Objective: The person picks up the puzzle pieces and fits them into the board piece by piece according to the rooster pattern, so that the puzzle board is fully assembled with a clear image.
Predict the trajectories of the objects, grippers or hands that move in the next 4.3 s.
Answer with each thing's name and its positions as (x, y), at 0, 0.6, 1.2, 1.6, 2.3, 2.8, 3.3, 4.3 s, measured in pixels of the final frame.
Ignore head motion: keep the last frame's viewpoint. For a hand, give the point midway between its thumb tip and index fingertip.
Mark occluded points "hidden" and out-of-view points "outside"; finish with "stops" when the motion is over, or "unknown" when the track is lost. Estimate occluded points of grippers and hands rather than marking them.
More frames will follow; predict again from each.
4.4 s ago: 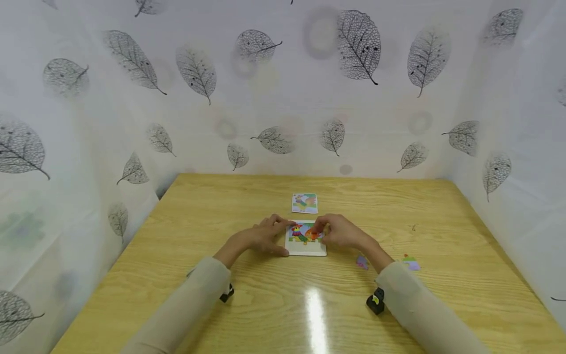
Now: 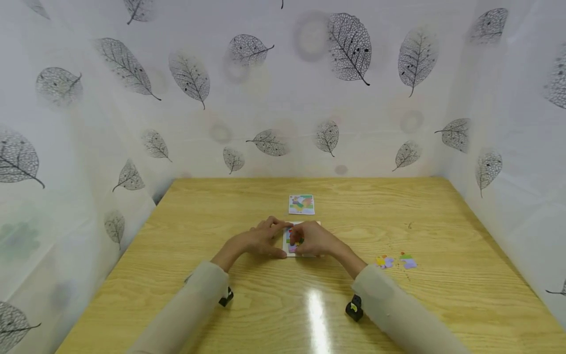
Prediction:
yellow and lavender puzzle piece: (385, 262) (385, 262) (385, 262) (385, 262) (385, 262) (385, 262) (385, 262) (356, 250)
right hand: (295, 250) (292, 252) (294, 247) (311, 236) (356, 240) (379, 254) (383, 263) (356, 252)

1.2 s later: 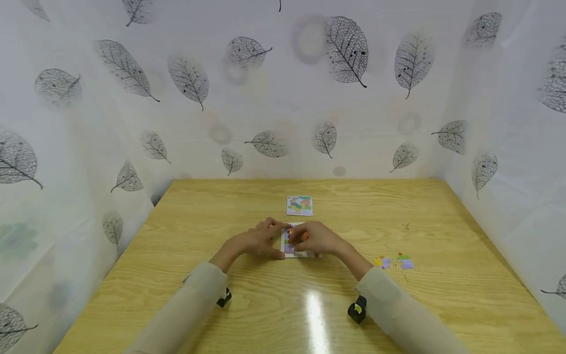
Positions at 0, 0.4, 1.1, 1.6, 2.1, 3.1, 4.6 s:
yellow and lavender puzzle piece: (382, 263) (382, 263) (382, 263) (382, 263) (382, 262) (353, 250) (299, 248)
right hand: (292, 247) (308, 236) (353, 240) (376, 254) (380, 263) (354, 252) (300, 251)

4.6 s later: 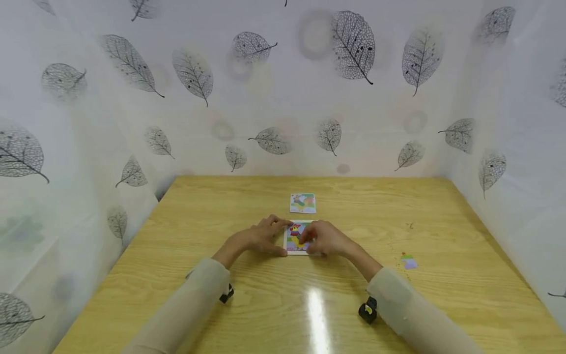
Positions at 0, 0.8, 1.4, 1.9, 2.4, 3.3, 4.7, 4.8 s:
green and lavender puzzle piece: (409, 262) (409, 262) (409, 262) (409, 261) (410, 262) (369, 241) (314, 246) (313, 246)
right hand: (303, 249) (335, 239) (396, 252) (409, 261) (409, 263) (368, 243) (315, 249) (315, 249)

